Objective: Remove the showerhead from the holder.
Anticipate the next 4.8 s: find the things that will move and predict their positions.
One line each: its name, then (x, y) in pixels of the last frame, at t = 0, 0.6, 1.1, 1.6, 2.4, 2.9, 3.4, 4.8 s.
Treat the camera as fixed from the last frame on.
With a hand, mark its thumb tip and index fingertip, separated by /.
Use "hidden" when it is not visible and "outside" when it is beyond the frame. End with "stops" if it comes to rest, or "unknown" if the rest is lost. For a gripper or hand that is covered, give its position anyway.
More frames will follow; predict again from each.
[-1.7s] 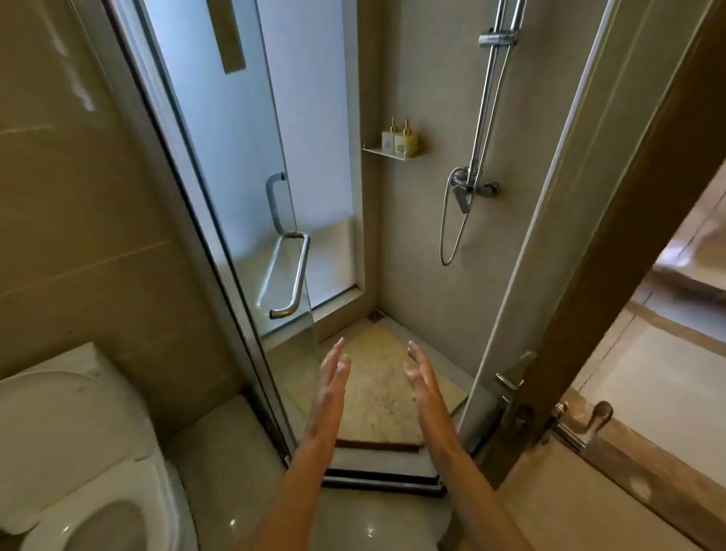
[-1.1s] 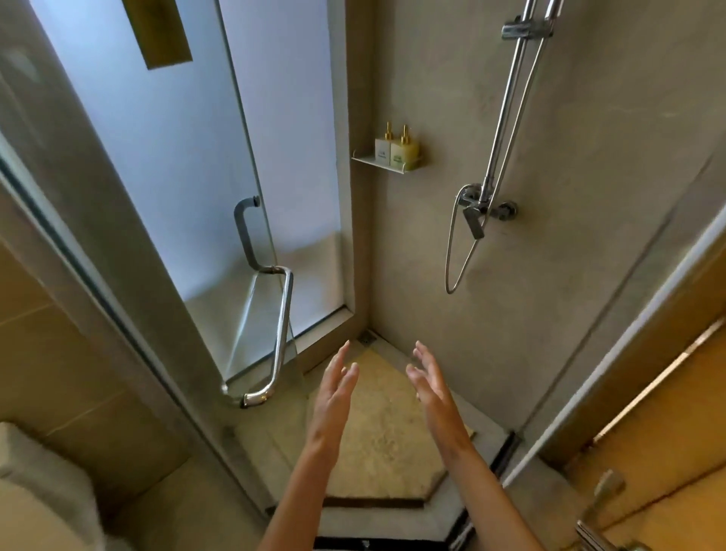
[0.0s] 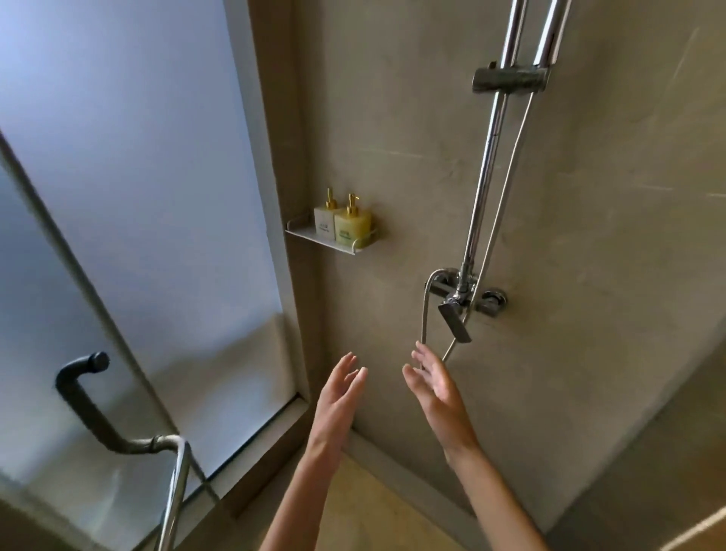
chrome handheld showerhead: (552, 32) (552, 32) (552, 32) outside outside outside (549, 100) (438, 209)
flexible metal shower hose: (463, 324) (463, 324) (463, 324) (463, 324) (518, 237) (527, 268) (506, 324) (448, 368)
left hand: (368, 372)/(357, 350) (454, 226)/(456, 219) (516, 142)/(509, 142) (517, 150)/(529, 148) (535, 115)/(544, 120) (534, 169)/(541, 175) (497, 246)/(504, 246) (444, 232)/(450, 238)
right hand: (402, 369)/(411, 342) (486, 237)/(498, 220) (550, 82)/(572, 66) (537, 26)/(546, 33) outside (574, 55)/(566, 63) (524, 154)/(516, 158) (442, 259)/(436, 265)

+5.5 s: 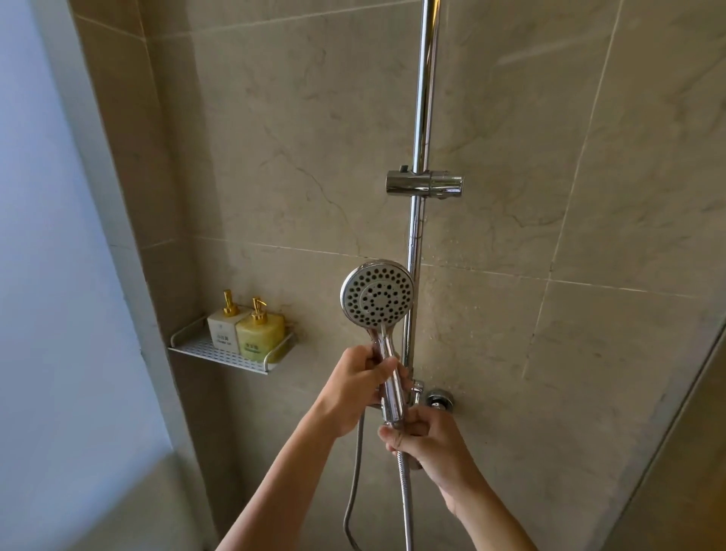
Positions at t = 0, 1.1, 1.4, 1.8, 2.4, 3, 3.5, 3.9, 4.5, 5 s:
chrome handheld showerhead: (380, 327) (383, 325) (378, 320) (372, 315) (375, 311) (373, 304) (378, 305) (380, 302) (370, 293) (370, 301)
flexible metal shower hose: (406, 500) (408, 502) (399, 497) (395, 491) (397, 485) (405, 484) (407, 485) (404, 484) (418, 486) (458, 490)
left hand: (394, 362)/(399, 368) (394, 358)/(401, 362) (389, 353)/(398, 358) (385, 347)/(392, 351) (385, 343)/(391, 346) (386, 336)/(393, 341) (391, 337)/(397, 340) (392, 334)/(399, 338) (384, 323)/(392, 325) (381, 331)/(390, 332)
right hand: (377, 434)/(390, 435) (390, 432)/(393, 429) (394, 415)/(379, 421) (376, 425)/(389, 420) (381, 410)/(386, 411) (389, 399)/(391, 401) (386, 404)/(396, 407) (397, 393)/(382, 403) (396, 405)/(405, 396) (425, 402)/(412, 381)

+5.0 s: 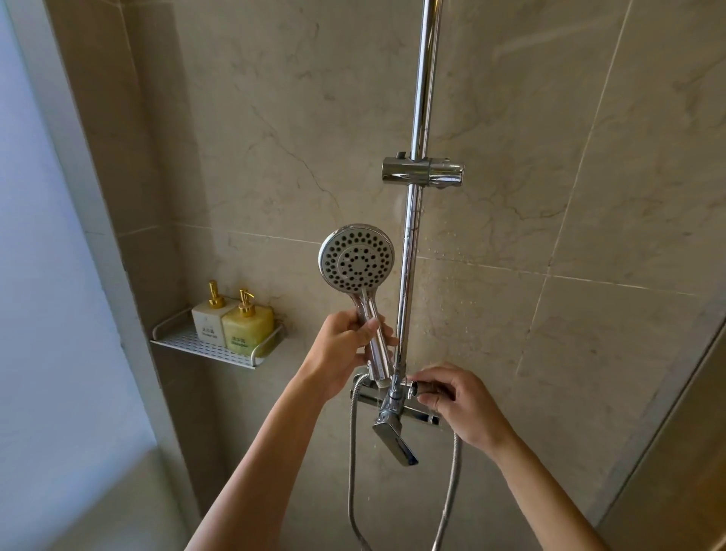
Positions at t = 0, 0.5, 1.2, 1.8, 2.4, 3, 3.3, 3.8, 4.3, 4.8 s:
chrome handheld showerhead: (363, 295) (367, 300) (375, 295) (375, 296) (364, 297) (364, 299) (368, 298) (399, 311) (417, 303) (449, 312)
flexible metal shower hose: (451, 491) (457, 506) (452, 438) (442, 353) (430, 339) (421, 344) (399, 428) stops
left hand: (374, 326)/(384, 328) (374, 332)/(383, 331) (384, 326)/(393, 327) (384, 326)/(392, 330) (372, 327)/(380, 329) (372, 329)/(381, 331) (376, 330)/(384, 333) (407, 350)/(412, 353) (398, 371)/(405, 375) (438, 377)/(441, 386)
right hand: (419, 400)/(406, 379) (433, 385)/(412, 368) (455, 324)/(456, 303) (476, 159)/(480, 142) (446, 148)/(453, 138) (452, 168)/(456, 157) (433, 272)/(433, 263) (390, 328)/(386, 329) (392, 335)/(390, 313) (426, 347)/(425, 324)

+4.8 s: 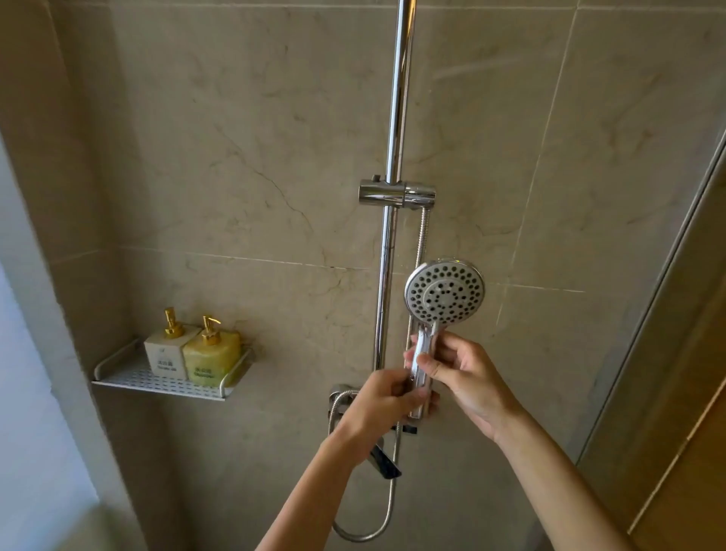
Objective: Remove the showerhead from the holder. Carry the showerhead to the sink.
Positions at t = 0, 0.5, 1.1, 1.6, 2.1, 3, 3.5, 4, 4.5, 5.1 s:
chrome handheld showerhead: (433, 325) (490, 310) (578, 316) (657, 351) outside hidden hidden hidden hidden hidden
left hand: (428, 388)/(430, 395) (487, 365)/(486, 371) (567, 371)/(574, 376) (628, 418)/(637, 429) outside unknown
right hand: (416, 360)/(411, 338) (475, 339)/(471, 317) (554, 339)/(557, 318) (613, 374)/(626, 352) outside unknown

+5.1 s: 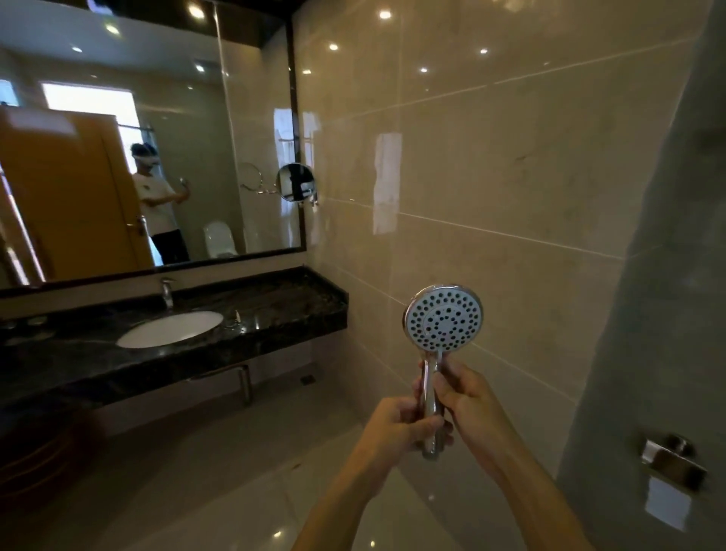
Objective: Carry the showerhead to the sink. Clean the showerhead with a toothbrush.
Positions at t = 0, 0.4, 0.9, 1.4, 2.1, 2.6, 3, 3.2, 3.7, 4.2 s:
chrome handheld showerhead: (436, 356) (364, 313) (314, 271) (263, 264) (200, 247) (185, 235) (171, 239) (162, 249) (156, 288) (171, 317)
left hand: (437, 420)/(443, 420) (369, 359)/(376, 358) (323, 304)/(328, 300) (272, 290)/(277, 287) (209, 268)/(211, 265) (192, 252)/(195, 248) (179, 253)/(181, 251) (170, 261)/(171, 258) (161, 297)/(163, 296) (176, 323)/(177, 323)
right hand: (432, 376)/(417, 364) (364, 325)/(352, 323) (314, 279)/(307, 277) (263, 271)/(258, 269) (199, 251)/(196, 247) (185, 237)/(181, 232) (172, 240)/(167, 236) (163, 250)/(158, 247) (178, 282)/(179, 283) (230, 316)/(234, 317)

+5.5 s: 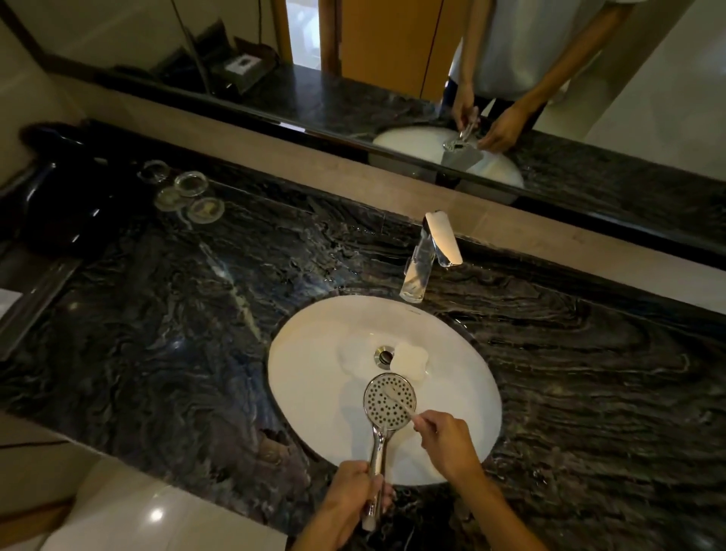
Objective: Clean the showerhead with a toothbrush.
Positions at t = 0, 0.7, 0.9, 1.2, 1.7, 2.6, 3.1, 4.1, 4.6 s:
chrome handheld showerhead: (383, 433) (379, 430) (377, 427) (377, 429) (374, 430) stops
white toothbrush: (413, 416) (408, 386) (392, 420) (397, 387) (389, 400) (391, 419) (391, 417) (375, 400) (384, 428)
right hand: (414, 415)/(415, 428) (412, 384)/(417, 398) (403, 418)/(401, 423) (403, 388)/(405, 397) (396, 398)/(400, 410) (397, 415)/(404, 424) (398, 410)/(404, 421) (384, 399)/(387, 393) (391, 425)/(393, 420)

